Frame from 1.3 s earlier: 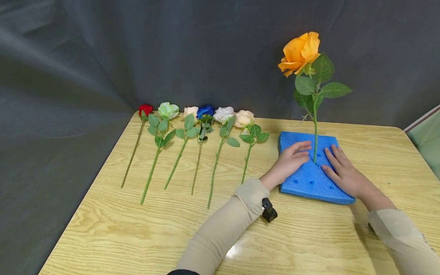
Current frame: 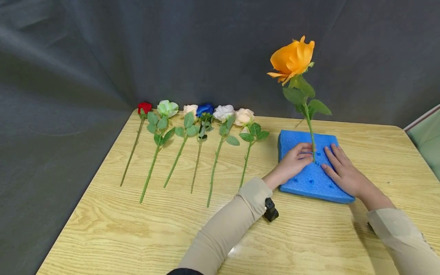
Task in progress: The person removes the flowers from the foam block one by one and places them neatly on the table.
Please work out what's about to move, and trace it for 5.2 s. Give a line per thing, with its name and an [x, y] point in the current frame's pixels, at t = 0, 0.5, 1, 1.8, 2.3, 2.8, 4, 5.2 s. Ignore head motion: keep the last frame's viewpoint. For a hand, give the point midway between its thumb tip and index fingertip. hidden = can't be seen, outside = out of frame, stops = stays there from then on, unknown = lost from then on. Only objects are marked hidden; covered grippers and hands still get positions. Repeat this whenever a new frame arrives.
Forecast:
orange artificial rose: [305, 102] [293, 104] [278, 110] [261, 116] [265, 115] [270, 111] [282, 119] [279, 131]
left hand: [319, 151] [320, 151] [316, 152] [306, 147] [306, 147] [310, 148] [304, 166] [290, 173]

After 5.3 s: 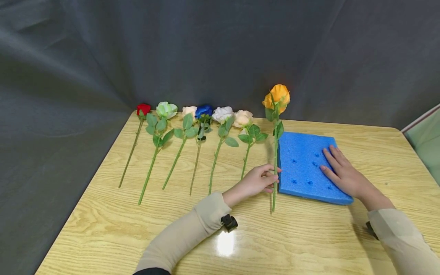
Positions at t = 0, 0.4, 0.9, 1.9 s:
orange artificial rose: [276, 134] [272, 136] [268, 140] hidden
left hand: [286, 174] [280, 177] [276, 178] unknown

